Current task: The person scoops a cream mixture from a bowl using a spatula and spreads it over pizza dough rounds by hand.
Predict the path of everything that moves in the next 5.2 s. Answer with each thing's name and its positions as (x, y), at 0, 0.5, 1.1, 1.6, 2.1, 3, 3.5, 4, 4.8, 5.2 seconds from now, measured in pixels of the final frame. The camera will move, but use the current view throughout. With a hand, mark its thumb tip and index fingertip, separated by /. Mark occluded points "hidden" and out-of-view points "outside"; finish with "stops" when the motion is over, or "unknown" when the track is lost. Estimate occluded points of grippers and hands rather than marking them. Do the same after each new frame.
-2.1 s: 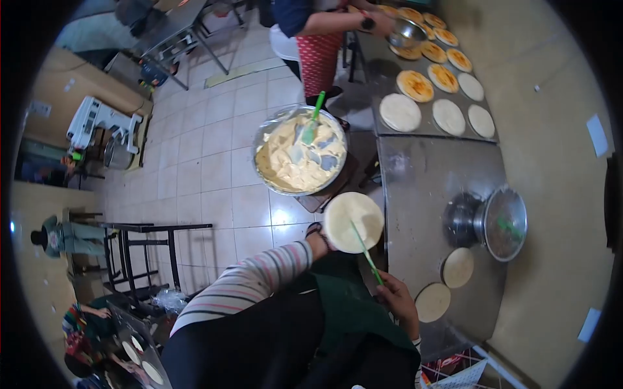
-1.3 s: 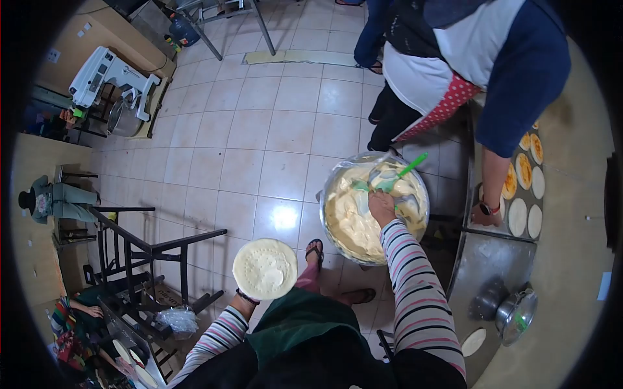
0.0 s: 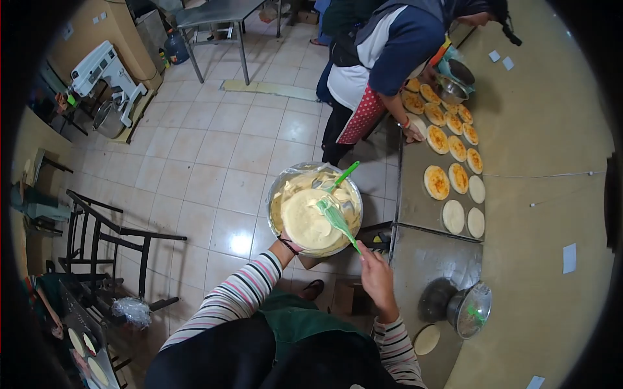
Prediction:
green spatula: (345, 229) (357, 215) (328, 225) (323, 189) (281, 197) (302, 249) (334, 211) (383, 256) (383, 280) (424, 253)
pizza dough round: hidden hidden hidden hidden (292, 158) (219, 193) (274, 194) (346, 202) (398, 224) (397, 219)
right hand: (364, 258)/(362, 243) (383, 250)/(377, 228) (354, 256)/(349, 233) (348, 224)/(342, 202) (305, 231)/(300, 210) (306, 261)/(305, 259) (349, 246)/(347, 227) (380, 297)/(382, 277) (406, 307)/(408, 284) (421, 295)/(424, 271)

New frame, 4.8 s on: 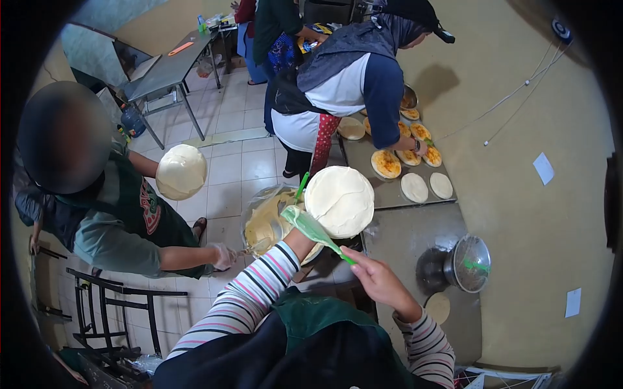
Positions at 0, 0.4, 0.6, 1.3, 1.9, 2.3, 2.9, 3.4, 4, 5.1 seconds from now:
green spatula: (329, 242) (352, 207) (329, 235) (387, 224) (408, 222) (433, 289) (454, 309) (451, 359) (397, 306) (302, 242)
pizza dough round: (339, 201) (336, 198) (334, 196) (328, 190) (363, 218) (381, 222) (374, 192) stops
pizza dough round: (437, 308) (437, 308) (437, 308) (437, 308) (437, 308) (437, 308) (437, 308) (441, 307) (392, 294) (246, 296)
right hand: (360, 259)/(354, 240) (367, 243)/(359, 222) (356, 258)/(345, 238) (394, 268)/(393, 244) (426, 258)/(425, 236) (452, 297)/(445, 284) (451, 324)/(448, 313) (440, 371)/(441, 360) (405, 326)/(407, 313) (306, 248)/(307, 249)

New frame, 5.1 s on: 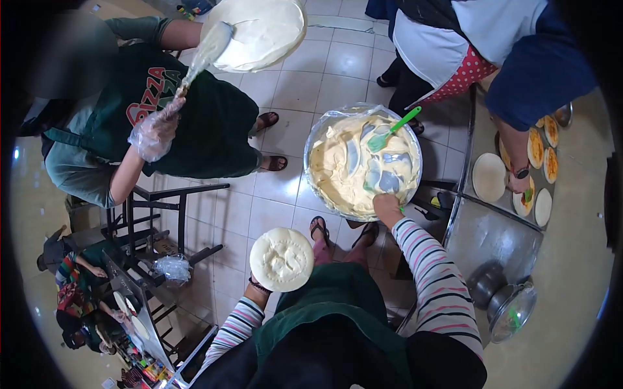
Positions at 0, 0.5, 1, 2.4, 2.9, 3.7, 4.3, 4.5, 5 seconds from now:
green spatula: (378, 192) (401, 206) (387, 243) (230, 355) (148, 318) (162, 326) (182, 312) (198, 289) (244, 330)
pizza dough round: (282, 260) (304, 247) (352, 234) (172, 348) (177, 373) (177, 377) (161, 334) (159, 334) (196, 292)
left hand: (268, 244)/(286, 239) (288, 230)/(306, 223) (327, 197)/(352, 190) (170, 306)/(176, 306) (170, 349)/(166, 342) (170, 365)/(161, 347) (154, 319)/(151, 304) (148, 311)/(148, 296) (180, 276)/(188, 259)
right hand: (380, 201)/(380, 202) (409, 209)/(402, 207) (413, 277)/(407, 258) (270, 371)/(243, 367) (173, 320)/(154, 327) (172, 323)/(159, 325) (191, 316)/(198, 310) (207, 296)/(211, 283) (293, 339)/(267, 332)

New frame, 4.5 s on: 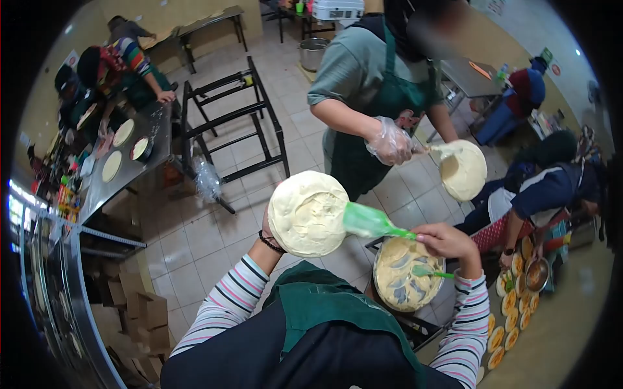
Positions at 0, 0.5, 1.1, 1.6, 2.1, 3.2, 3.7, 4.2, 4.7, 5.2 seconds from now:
green spatula: (390, 230) (372, 278) (407, 267) (440, 311) (428, 353) outside outside outside outside (462, 367)
pizza dough round: (310, 214) (351, 227) (339, 261) (386, 266) hidden outside outside outside (451, 374) (465, 353)
left hand: (282, 187)/(311, 184) (333, 206)/(355, 207) (330, 240)/(343, 240) (385, 243)/(397, 252) unknown
right hand: (418, 238)/(410, 236) (397, 304)/(395, 287) (405, 268)/(404, 269) (442, 326)/(439, 319) (416, 381)/(428, 368) outside outside outside outside outside/(458, 379)

